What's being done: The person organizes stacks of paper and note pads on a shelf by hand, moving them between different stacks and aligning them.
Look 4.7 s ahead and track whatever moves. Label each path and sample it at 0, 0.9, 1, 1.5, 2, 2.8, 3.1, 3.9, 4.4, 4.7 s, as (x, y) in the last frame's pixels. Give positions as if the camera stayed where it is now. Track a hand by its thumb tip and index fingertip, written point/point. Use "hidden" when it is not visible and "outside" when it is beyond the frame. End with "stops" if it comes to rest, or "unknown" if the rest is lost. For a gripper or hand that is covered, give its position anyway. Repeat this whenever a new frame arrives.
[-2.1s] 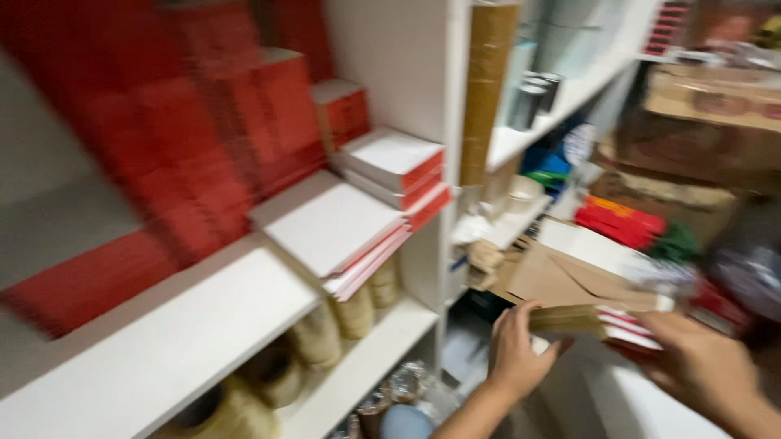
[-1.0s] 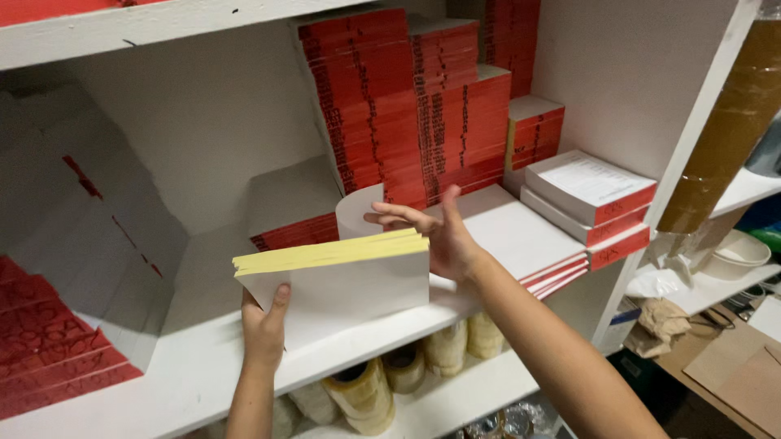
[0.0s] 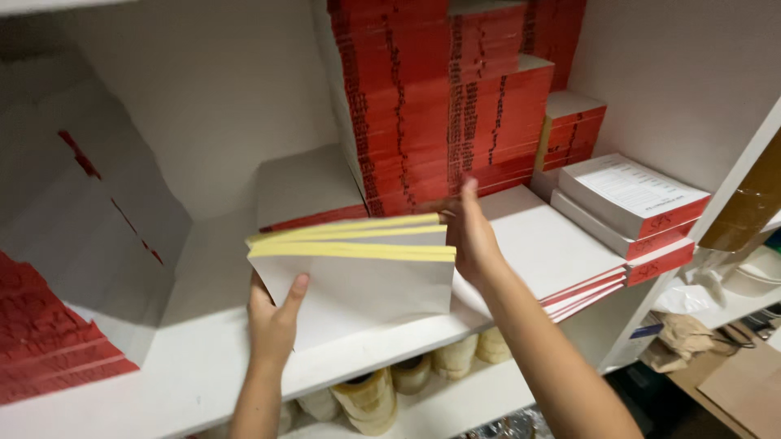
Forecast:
stack of white pads with yellow edges and red spines: (354, 280) (350, 277) (352, 270) (349, 269) (347, 268) (358, 304) (355, 308) (425, 304) (413, 282) (414, 298)
left hand: (306, 283)/(279, 264) (303, 298)/(283, 268) (311, 305)/(290, 276) (329, 295)/(297, 277) (336, 299)/(299, 286) (333, 248)/(312, 254) (287, 254)/(295, 252) (342, 278)/(314, 269) (343, 277)/(322, 270) (350, 274)/(336, 270)
right hand: (473, 191)/(416, 214) (386, 296)/(409, 260) (388, 296)/(409, 262) (389, 295)/(407, 267) (391, 305)/(405, 277) (436, 305)/(418, 294) (429, 311)/(410, 299) (477, 337)/(467, 324) (439, 328)/(449, 306) (426, 382)/(448, 316)

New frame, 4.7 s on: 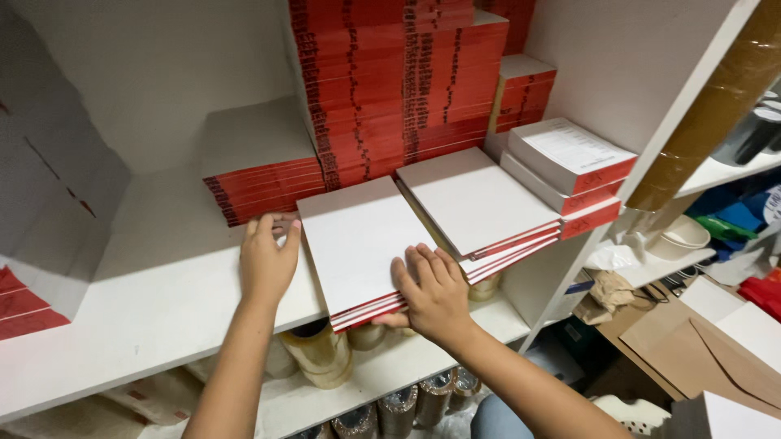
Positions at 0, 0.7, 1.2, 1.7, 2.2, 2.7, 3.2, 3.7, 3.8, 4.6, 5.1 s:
large white pad with red spine: (473, 199) (473, 199) (473, 199) (467, 180) (466, 181) stops
left hand: (303, 229)/(289, 225) (321, 233)/(311, 228) (319, 235)/(311, 227) (454, 242)/(446, 212) (445, 220)/(452, 219) (446, 218)/(452, 218) (451, 230)/(454, 218) (443, 228)/(454, 221) (443, 227)/(454, 220) (450, 225)/(456, 220) (448, 221)/(457, 219)
right hand: (373, 328)/(397, 268) (396, 321)/(408, 266) (481, 264)/(485, 231) (482, 225)/(490, 216) (490, 231)/(492, 221) (504, 251)/(505, 217) (504, 224)/(504, 215) (490, 268)/(492, 218) (490, 266)/(491, 218) (493, 238)/(495, 216) (493, 250)/(498, 217)

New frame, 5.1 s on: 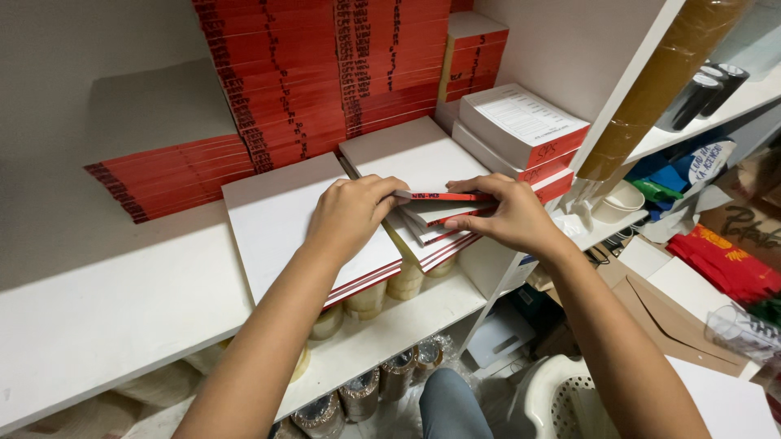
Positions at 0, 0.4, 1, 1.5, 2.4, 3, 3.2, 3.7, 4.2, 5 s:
large white pad with red spine: (409, 159) (407, 159) (410, 160) (425, 170) (525, 117) stops
pair of small grey-white pads with red spines: (437, 217) (436, 217) (434, 224) (434, 224) (434, 224) (434, 224) (433, 173) (430, 174) (426, 166) (425, 161)
left hand: (397, 203)/(408, 200) (398, 202)/(408, 199) (399, 199)/(406, 192) (414, 219)/(413, 211) (400, 203)/(406, 187) (432, 246)/(417, 205) (429, 229)/(416, 204) (422, 224)/(414, 204) (422, 213)/(414, 201) (410, 211)/(410, 200)
right hand: (448, 233)/(452, 195) (447, 234)/(451, 195) (468, 209)/(467, 188) (480, 172)/(453, 188) (576, 142)/(599, 143) (462, 234)/(459, 201) (462, 220)/(459, 204) (461, 228)/(456, 203) (458, 212)/(467, 197) (459, 201)/(471, 194)

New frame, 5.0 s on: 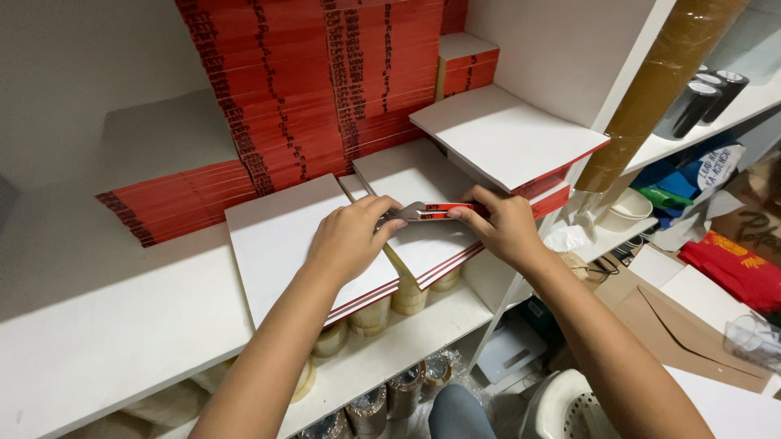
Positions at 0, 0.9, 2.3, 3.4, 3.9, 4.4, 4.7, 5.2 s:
stack of white pads with yellow edges and red spines: (430, 250) (430, 250) (430, 250) (430, 250) (430, 250) (422, 235) (414, 227) (377, 229)
pair of small grey-white pads with red spines: (415, 180) (416, 188) (407, 185) (412, 183) (419, 196) (416, 177) (413, 182) (425, 192)
left hand: (401, 229)/(402, 219) (399, 240)/(401, 223) (327, 321)/(311, 277) (351, 296)/(346, 275) (403, 268)/(395, 257) (408, 256)/(389, 199) (394, 205)/(371, 204) (356, 192)/(348, 190)
right hand: (451, 217)/(464, 210) (443, 276)/(444, 220) (442, 217)/(451, 206) (442, 224)/(451, 210) (450, 256)/(448, 220) (451, 205)/(457, 193) (451, 201)/(459, 193) (466, 238)/(475, 226)

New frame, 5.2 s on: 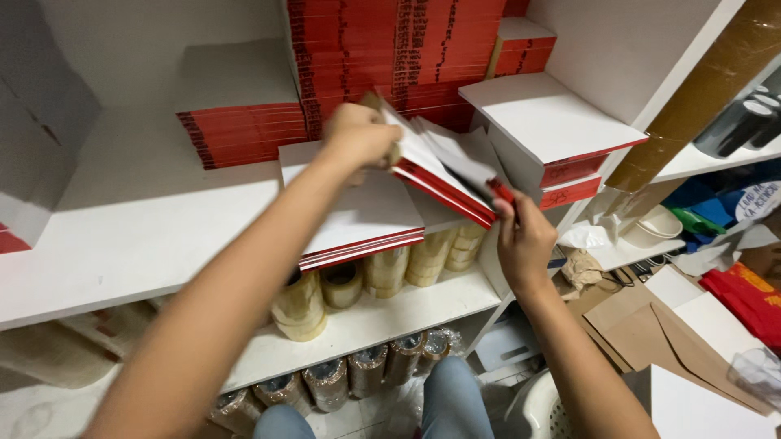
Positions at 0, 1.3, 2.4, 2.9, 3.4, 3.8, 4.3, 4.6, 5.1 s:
stack of white pads with yellow edges and red spines: (360, 217) (320, 246) (291, 160) (283, 165) (294, 178) (292, 167) (293, 181) (266, 206) (312, 230)
stack of white pads with yellow edges and red spines: (425, 168) (345, 173) (295, 99) (288, 96) (299, 121) (298, 106) (296, 123) (299, 171) (349, 172)
left hand: (404, 146)/(396, 145) (296, 181)/(272, 172) (255, 205)/(228, 176) (238, 195)/(230, 153) (254, 211)/(249, 207) (254, 202)/(231, 173) (267, 203)/(233, 183) (271, 190)/(253, 160) (234, 151)/(286, 180)
right hand: (495, 205)/(505, 196) (362, 252)/(358, 218) (368, 180)/(383, 160) (365, 177)/(395, 137) (352, 204)/(382, 166) (350, 192)/(383, 165) (348, 211)/(378, 173) (365, 232)/(389, 197) (374, 249)/(376, 250)

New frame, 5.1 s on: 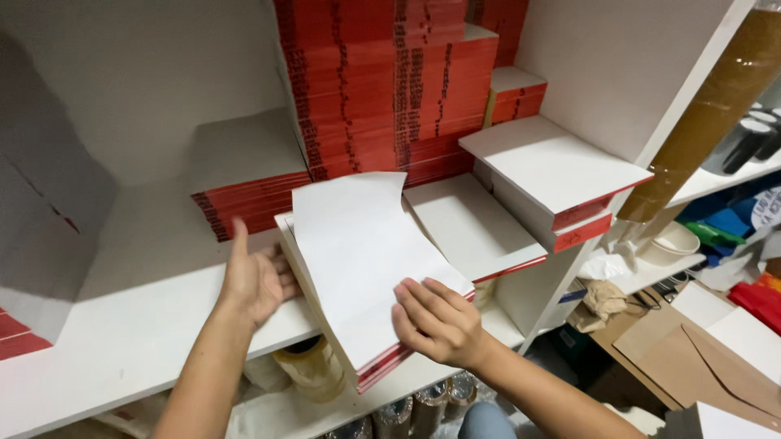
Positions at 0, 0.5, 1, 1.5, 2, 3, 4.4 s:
stack of white pads with yellow edges and red spines: (342, 341) (355, 353) (389, 332) (390, 335) (462, 308) (493, 274) (490, 286)
stack of white pads with yellow edges and red spines: (369, 262) (364, 247) (365, 260) (364, 263) (443, 242) (477, 222) (484, 240)
pair of small grey-white pads with red spines: (472, 227) (472, 227) (472, 227) (511, 272) (759, 382) outside (569, 163)
left hand: (247, 229)/(298, 246) (292, 220)/(271, 237) (317, 250)/(265, 242) (308, 254)/(265, 243) (387, 228)/(351, 218) (436, 220)/(403, 199) outside
right hand: (395, 317)/(397, 319) (376, 313)/(377, 302) (456, 337)/(476, 252) (553, 317)/(536, 289) outside outside outside

